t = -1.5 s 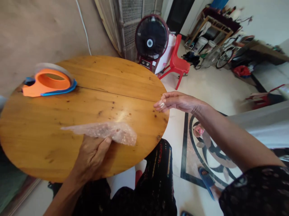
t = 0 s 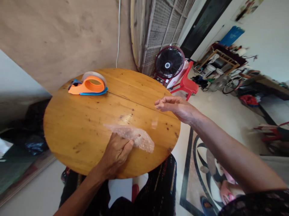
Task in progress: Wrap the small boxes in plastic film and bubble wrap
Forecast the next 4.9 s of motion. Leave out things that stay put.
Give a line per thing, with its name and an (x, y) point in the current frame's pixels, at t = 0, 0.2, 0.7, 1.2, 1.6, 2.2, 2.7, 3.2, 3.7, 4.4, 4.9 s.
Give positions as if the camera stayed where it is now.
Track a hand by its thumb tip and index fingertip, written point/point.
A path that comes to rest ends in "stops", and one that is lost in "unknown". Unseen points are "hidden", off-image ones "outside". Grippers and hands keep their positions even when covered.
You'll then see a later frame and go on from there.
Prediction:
strip of clear tape: (155, 120) (153, 120) (138, 109) hidden hidden hidden (136, 118) (140, 121) (138, 124) hidden hidden
right hand: (158, 106)/(159, 107) (154, 107)/(157, 109) (147, 103)/(148, 108) (149, 118)/(148, 121) (149, 111)/(149, 113) (139, 112)/(142, 111) (142, 115)/(144, 116) (145, 118)/(143, 119) (145, 120)/(140, 124) (141, 130)/(140, 133) (141, 130)/(142, 133)

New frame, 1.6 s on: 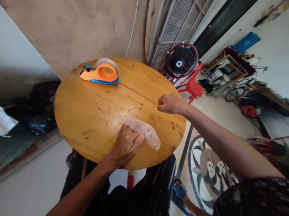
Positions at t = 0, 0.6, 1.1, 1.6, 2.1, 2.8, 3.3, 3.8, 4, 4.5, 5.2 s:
pinkish bubble wrap sheet: (144, 130) (145, 129) (145, 129) (145, 128) (145, 128) (146, 130) (145, 129) (144, 128) (144, 128) (139, 125) (146, 131)
strip of clear tape: hidden hidden (145, 113) (149, 117) (149, 119) hidden hidden hidden hidden hidden hidden
left hand: (142, 134)/(140, 144) (144, 133)/(142, 142) (143, 133)/(140, 142) (143, 133)/(142, 141) (143, 133)/(143, 141) (143, 133)/(142, 143) (144, 132)/(142, 142) (143, 132)/(143, 140) (144, 132)/(143, 140) (145, 137)/(146, 135) (148, 134)/(148, 128)
right hand: (160, 108)/(160, 110) (150, 107)/(152, 107) (153, 111)/(154, 113) (157, 114)/(153, 115) (159, 117)/(153, 119) (155, 126)/(153, 129) (155, 126)/(155, 129) (156, 126)/(154, 128) (154, 127)/(154, 129) (146, 130)/(146, 132) (136, 119)/(142, 123)

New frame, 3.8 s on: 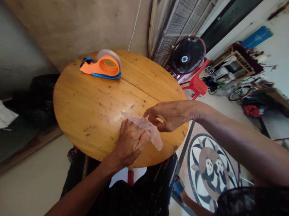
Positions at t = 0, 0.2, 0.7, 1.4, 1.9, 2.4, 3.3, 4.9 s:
pinkish bubble wrap sheet: (147, 127) (147, 127) (142, 123) (150, 130) (153, 130) (155, 122) (154, 128) (146, 126)
left hand: (147, 131)/(146, 139) (147, 131)/(146, 139) (148, 136)/(149, 134) (151, 133)/(152, 127) (149, 133)/(153, 125) (149, 133)/(155, 122) (152, 135)/(154, 128) unknown
right hand: (160, 125)/(159, 127) (159, 126)/(159, 128) (150, 130)/(149, 131) (141, 119)/(146, 122) (159, 139)/(156, 115) (159, 115)/(154, 119) (160, 123)/(153, 124) (151, 118)/(151, 119)

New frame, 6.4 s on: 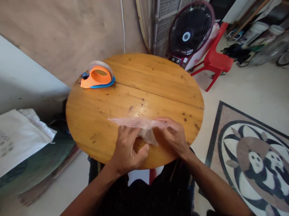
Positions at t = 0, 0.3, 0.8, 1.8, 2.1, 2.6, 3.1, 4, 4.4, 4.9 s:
pinkish bubble wrap sheet: (142, 125) (145, 117) (149, 119) (146, 120) (151, 120) (149, 120) (138, 117) (136, 123) (139, 126) (138, 128)
small cream box: (144, 133) (143, 130) (143, 129) (140, 128) (141, 128) (142, 128) (144, 131) stops
left hand: (145, 143)/(147, 129) (141, 138)/(147, 121) (140, 132)/(146, 125) (139, 133)/(144, 127) (139, 132)/(141, 123) (140, 131)/(141, 124) (130, 133)/(128, 124) (125, 131)/(124, 118) (126, 144)/(135, 137) (136, 150)/(134, 149)
right hand: (158, 126)/(154, 122) (158, 106)/(156, 111) (158, 104)/(158, 106) (144, 99)/(143, 103) (146, 99)/(145, 102) (158, 150)/(150, 150) (147, 138)/(142, 125) (143, 142)/(141, 124) (146, 138)/(146, 126) (145, 139)/(143, 126)

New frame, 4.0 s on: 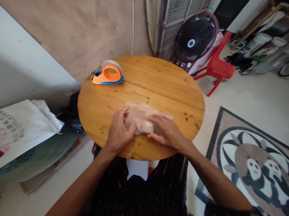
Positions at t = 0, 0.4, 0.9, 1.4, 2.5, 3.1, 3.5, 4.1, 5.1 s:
pinkish bubble wrap sheet: (142, 118) (146, 119) (144, 123) (144, 129) (144, 130) (152, 124) stops
small cream box: (147, 127) (149, 127) (148, 127) (152, 122) (151, 121) (152, 120) (152, 122) (151, 126) (150, 126)
left hand: (133, 124)/(132, 112) (134, 134)/(142, 129) (141, 142)/(139, 141) (145, 145)/(142, 137) (127, 153)/(129, 140) (145, 127)/(145, 128) (146, 125)/(144, 129) (144, 125)/(143, 127) (146, 122)/(146, 117)
right hand: (148, 135)/(147, 119) (152, 130)/(152, 120) (149, 133)/(148, 121) (151, 126)/(150, 116) (152, 130)/(149, 109) (155, 126)/(151, 116) (156, 129)/(150, 119) (152, 132)/(149, 122) (156, 118)/(155, 120)

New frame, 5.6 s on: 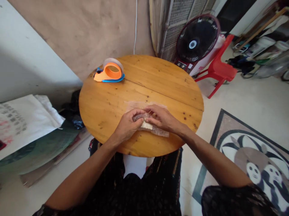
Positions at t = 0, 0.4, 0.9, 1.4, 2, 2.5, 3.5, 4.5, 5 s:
pinkish bubble wrap sheet: (146, 122) (142, 120) (143, 118) (144, 116) (152, 122) (151, 121) (154, 119) (158, 118) (157, 119)
small cream box: (147, 124) (146, 123) (146, 122) (145, 122) (152, 127) (151, 126) (150, 125) (153, 126) (155, 125)
left hand: (145, 119)/(146, 114) (131, 120)/(124, 126) (138, 121)/(133, 121) (139, 119)/(138, 119) (148, 128)/(153, 125) (149, 131)/(153, 127) (146, 136)/(154, 133) (145, 129)/(147, 134) (146, 129)/(150, 130)
right hand: (146, 120)/(144, 111) (146, 120)/(145, 113) (146, 119)/(147, 102) (146, 119)/(144, 109) (150, 121)/(148, 118) (152, 126)/(147, 118) (161, 117)/(158, 115) (165, 116)/(159, 114) (166, 135)/(169, 128)

